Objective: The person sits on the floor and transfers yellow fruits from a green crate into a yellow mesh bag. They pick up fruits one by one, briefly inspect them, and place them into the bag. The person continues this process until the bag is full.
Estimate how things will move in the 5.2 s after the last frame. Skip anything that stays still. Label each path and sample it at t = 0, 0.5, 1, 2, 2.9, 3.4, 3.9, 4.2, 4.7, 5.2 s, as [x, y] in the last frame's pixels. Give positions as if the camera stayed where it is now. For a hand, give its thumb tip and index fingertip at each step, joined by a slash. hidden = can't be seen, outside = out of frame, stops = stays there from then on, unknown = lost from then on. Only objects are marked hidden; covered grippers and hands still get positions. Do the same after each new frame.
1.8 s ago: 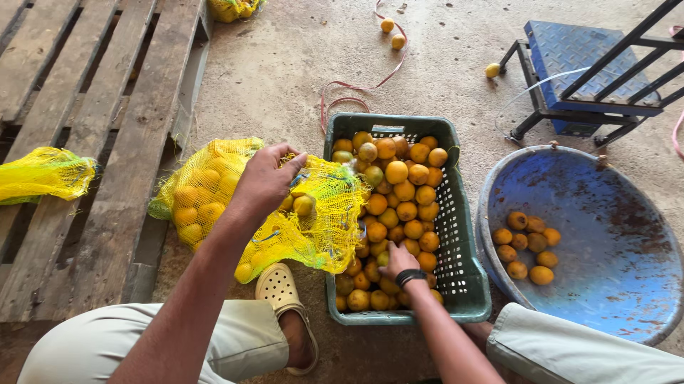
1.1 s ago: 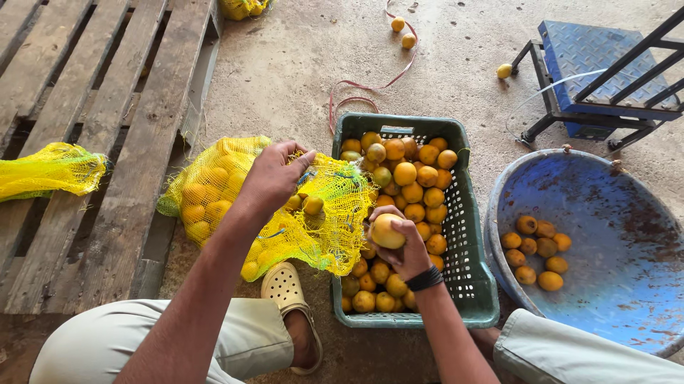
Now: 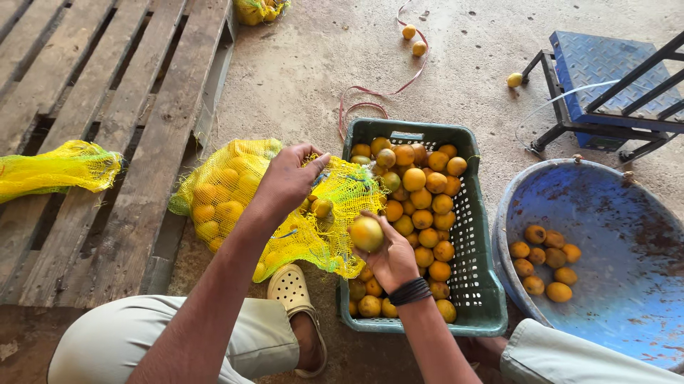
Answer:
yellow-orange fruit: hidden hidden hidden [418, 214] [369, 229] [342, 229] [344, 228] [339, 220] hidden hidden
left hand: [328, 157]/[326, 163] [331, 157]/[329, 165] [328, 158]/[325, 166] [331, 161]/[329, 170] [327, 168]/[320, 174] [329, 170]/[324, 173] stops
right hand: [386, 218]/[366, 216] [389, 214]/[361, 235] [410, 212]/[413, 195] [412, 206]/[416, 194] [369, 220]/[364, 211] [336, 238]/[348, 204] [353, 229]/[349, 214] [357, 219]/[352, 217] [381, 243]/[388, 226] [394, 227]/[390, 216]

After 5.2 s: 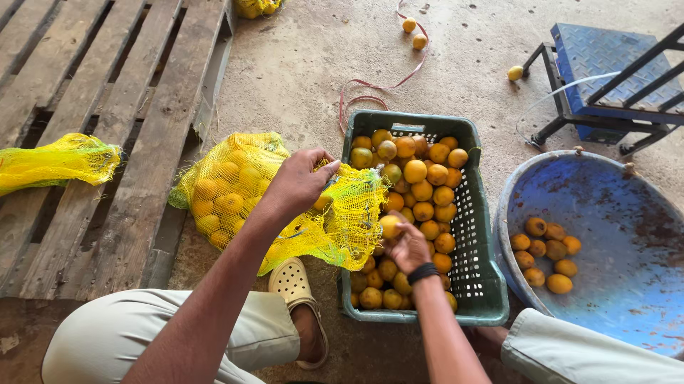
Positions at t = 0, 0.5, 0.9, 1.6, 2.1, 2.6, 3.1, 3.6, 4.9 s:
yellow-orange fruit: [391, 226] [416, 216] [411, 219] [398, 216] [361, 220] hidden hidden hidden hidden
large yellow-orange fruit: [415, 172] [415, 172] [415, 172] [415, 172] [415, 172] [415, 172] [412, 176] [427, 208] [380, 203]
right hand: [398, 224]/[394, 213] [432, 194]/[407, 199] [400, 202]/[404, 200] [386, 208]/[394, 195] [404, 207]/[364, 208] [424, 197]/[424, 192] [403, 186]/[419, 164] [423, 201]/[420, 194] [401, 199]/[382, 184]

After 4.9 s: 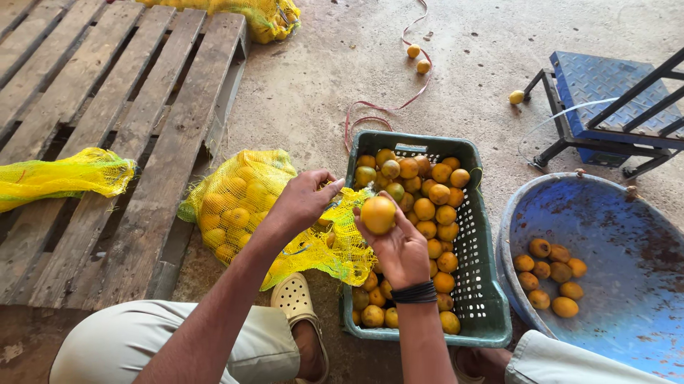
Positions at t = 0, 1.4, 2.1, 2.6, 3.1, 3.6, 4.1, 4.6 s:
orange fruit: [439, 194] [438, 197] [437, 213] [426, 212] [527, 231] [596, 281] stops
pale orange fruit: [408, 169] [408, 169] [408, 169] [408, 169] [408, 169] [408, 169] [396, 174] [570, 275]
right hand: [399, 212]/[381, 197] [440, 197]/[448, 184] [449, 209]/[441, 198] [440, 215]/[435, 195] [524, 245]/[498, 212] [416, 186]/[415, 179] [393, 183]/[400, 168] [528, 223]/[498, 190]

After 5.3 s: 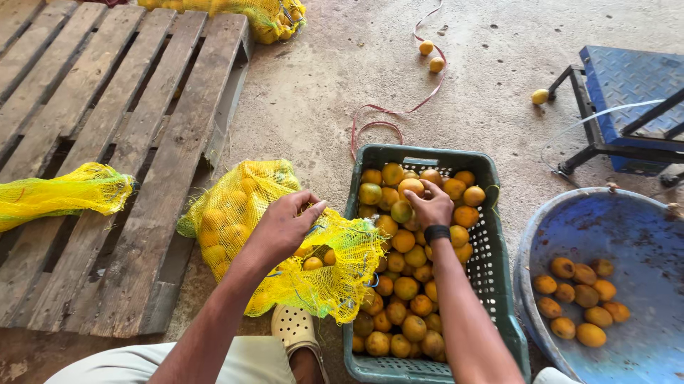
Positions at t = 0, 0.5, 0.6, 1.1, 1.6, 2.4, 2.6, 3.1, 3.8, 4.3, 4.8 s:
yellow mesh bag: [283, 238] [273, 255] [271, 258] [271, 258] [277, 255] [273, 259] stops
pale yellow-orange fruit: [410, 190] [432, 248] [406, 276] hidden hidden hidden hidden hidden hidden hidden hidden
yellow fruit: hidden hidden hidden hidden [435, 228] [451, 263] [451, 268] [445, 264] [444, 255] [438, 261] [440, 265]
left hand: [324, 207]/[319, 211] [322, 212]/[317, 216] [321, 214]/[316, 218] [327, 222]/[323, 229] [332, 224]/[326, 226] [335, 228]/[329, 232] [337, 234]/[331, 235] [333, 235]/[328, 237] stops
right hand: [407, 193]/[420, 180] [444, 248]/[434, 230] [421, 267]/[408, 248] [389, 250]/[379, 244] [431, 241]/[437, 214] [447, 254]/[453, 234] [470, 248]/[447, 249] [464, 254]/[446, 239] [467, 247]/[451, 236] [463, 240]/[430, 238] [467, 241]/[430, 243]

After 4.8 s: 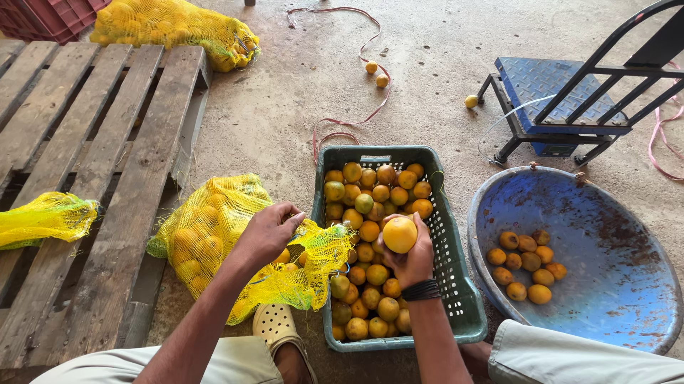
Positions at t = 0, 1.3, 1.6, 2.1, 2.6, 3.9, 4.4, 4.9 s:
yellow mesh bag: [253, 246] [255, 241] [255, 237] [251, 237] [247, 246] [255, 241] [257, 232] [254, 235]
yellow-orange fruit: hidden [413, 222] [415, 227] [414, 216] [366, 227] hidden hidden hidden
right hand: [420, 211]/[390, 217] [411, 230]/[415, 212] [408, 236]/[417, 217] [418, 214]/[412, 202] [392, 213]/[369, 197] [412, 219]/[409, 209] [398, 244]/[401, 223] [410, 218]/[396, 208]

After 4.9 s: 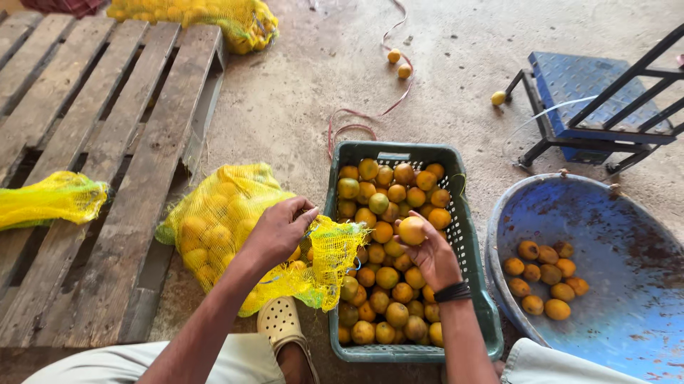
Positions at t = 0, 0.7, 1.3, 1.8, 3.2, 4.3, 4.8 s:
yellow-orange fruit: [411, 230] [572, 295] [566, 304] hidden hidden hidden hidden
greenish yellow fruit: [378, 203] [378, 203] [378, 202] [410, 231] [304, 251] hidden hidden
orange fruit with dark spot: hidden hidden hidden hidden hidden [377, 251] [390, 242]
right hand: [425, 225]/[411, 212] [538, 244]/[519, 222] [374, 215]/[377, 192] [419, 226]/[412, 221] [349, 248]/[338, 242] [394, 248]/[383, 233] [389, 252]/[390, 227]

